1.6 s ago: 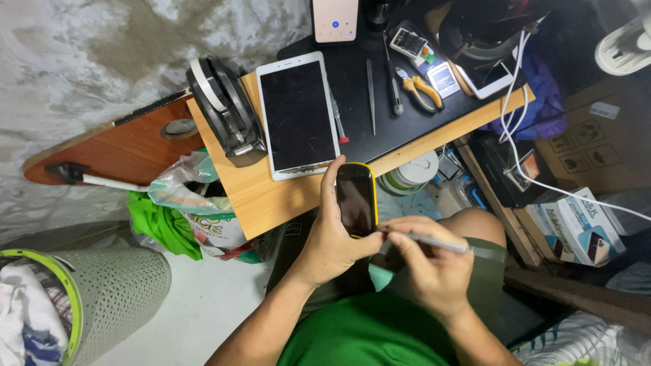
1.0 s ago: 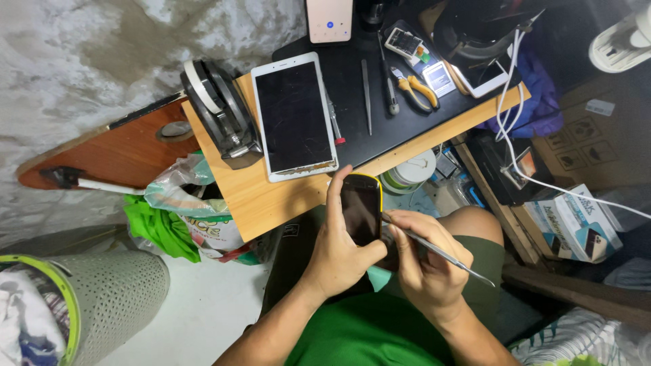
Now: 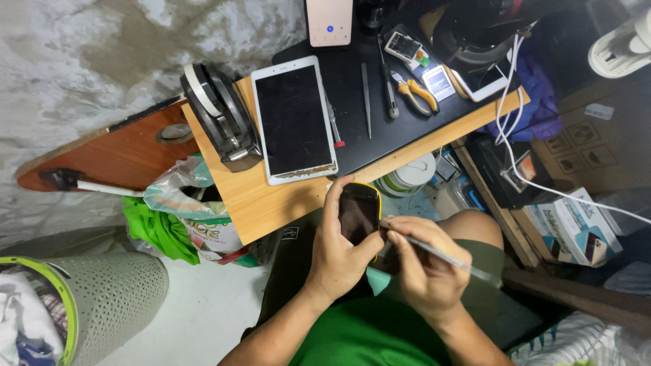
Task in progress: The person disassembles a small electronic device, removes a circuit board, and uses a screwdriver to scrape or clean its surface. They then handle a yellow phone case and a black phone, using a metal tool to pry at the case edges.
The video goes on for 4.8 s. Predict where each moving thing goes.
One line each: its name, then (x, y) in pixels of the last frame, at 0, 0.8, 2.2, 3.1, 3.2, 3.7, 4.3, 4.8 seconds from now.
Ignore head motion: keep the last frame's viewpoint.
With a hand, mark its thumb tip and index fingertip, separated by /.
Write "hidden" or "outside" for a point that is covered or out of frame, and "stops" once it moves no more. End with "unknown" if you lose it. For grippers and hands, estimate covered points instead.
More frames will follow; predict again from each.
black phone with yellow case: (360, 218) (369, 223) (366, 230) (355, 235) (355, 239) (350, 238) (343, 233) (344, 236)
thin metal pry tool: (439, 255) (458, 228) (446, 263) (446, 224) (430, 261) (443, 213) (435, 231) (432, 236)
left hand: (384, 233)/(352, 177) (391, 246)/(362, 185) (382, 250)/(352, 190) (370, 257)/(343, 198) (368, 256)/(342, 198) (364, 259)/(343, 200) (361, 248)/(339, 200) (362, 246)/(343, 202)
right hand: (396, 235)/(398, 226) (410, 220)/(412, 209) (404, 225)/(410, 219) (396, 225)/(396, 217) (396, 231)/(394, 226) (401, 228)/(400, 218) (387, 231)/(389, 223) (389, 223)/(388, 214)

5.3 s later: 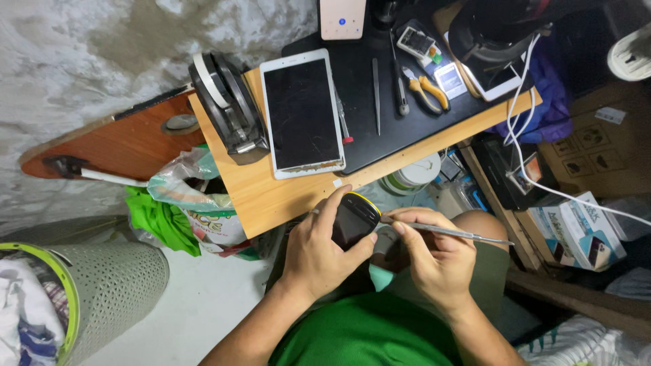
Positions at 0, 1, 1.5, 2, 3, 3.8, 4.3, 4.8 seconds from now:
black phone with yellow case: (353, 221) (350, 224) (347, 228) (348, 229) (349, 227) (330, 227) (320, 202) (323, 185)
thin metal pry tool: (448, 232) (434, 249) (422, 252) (438, 224) (425, 242) (398, 225) (379, 207) (387, 188)
left hand: (372, 238)/(346, 184) (374, 233)/(348, 201) (369, 239)/(347, 203) (374, 240)/(350, 208) (369, 239)/(349, 203) (348, 240)/(325, 201) (331, 212)/(320, 174) (337, 199)/(322, 159)
right hand: (399, 225)/(399, 217) (391, 234)/(393, 225) (385, 237)/(384, 230) (394, 234)/(394, 224) (385, 235)/(385, 229) (374, 230)/(369, 226) (354, 208)/(353, 203) (359, 191)/(355, 185)

